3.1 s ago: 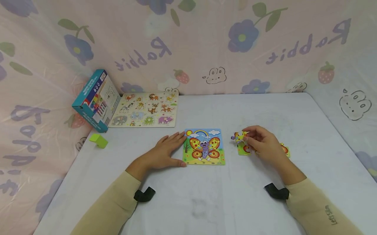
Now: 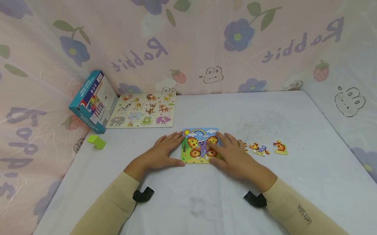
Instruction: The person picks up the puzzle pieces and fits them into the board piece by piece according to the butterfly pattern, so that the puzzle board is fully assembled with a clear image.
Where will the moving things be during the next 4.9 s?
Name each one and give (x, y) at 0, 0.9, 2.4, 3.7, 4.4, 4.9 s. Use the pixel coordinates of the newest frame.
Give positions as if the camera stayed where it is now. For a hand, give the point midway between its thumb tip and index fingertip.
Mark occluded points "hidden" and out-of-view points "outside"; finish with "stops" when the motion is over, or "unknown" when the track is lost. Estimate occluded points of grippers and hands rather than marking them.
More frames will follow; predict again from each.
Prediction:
green and orange wing puzzle piece: (243, 145) (243, 145) (212, 149) (190, 153) stops
right hand: (211, 151) (244, 134) (216, 146) (195, 154) (193, 158) (196, 153)

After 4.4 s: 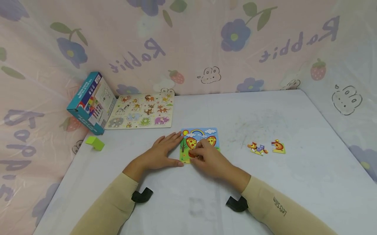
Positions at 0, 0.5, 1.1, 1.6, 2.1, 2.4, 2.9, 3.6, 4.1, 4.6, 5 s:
purple butterfly body puzzle piece: (257, 149) (257, 149) (257, 149) (257, 149) (257, 149) (258, 148) (255, 145) (240, 139) (220, 148) (207, 150) (201, 152)
right hand: (191, 158) (194, 154) (232, 140) (269, 123) (262, 140) (257, 148) (254, 147) (242, 141) (226, 147) (213, 151) (204, 153)

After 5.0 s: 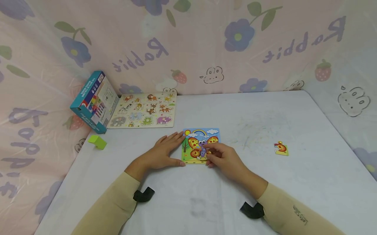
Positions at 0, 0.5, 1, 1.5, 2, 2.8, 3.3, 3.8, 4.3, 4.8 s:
orange lower wing puzzle piece: (282, 149) (282, 149) (282, 149) (282, 149) (282, 149) (282, 149) (282, 149) (282, 149) (282, 147) (258, 146)
right hand: (206, 153) (208, 153) (203, 163) (204, 165) (204, 167) (262, 131) (296, 123) (287, 132) (286, 147) (268, 144)

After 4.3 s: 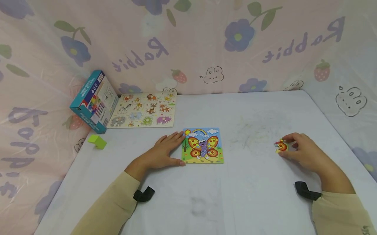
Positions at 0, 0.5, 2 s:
orange lower wing puzzle piece: (282, 147) (259, 146) (214, 152)
right hand: (285, 147) (267, 144) (218, 152)

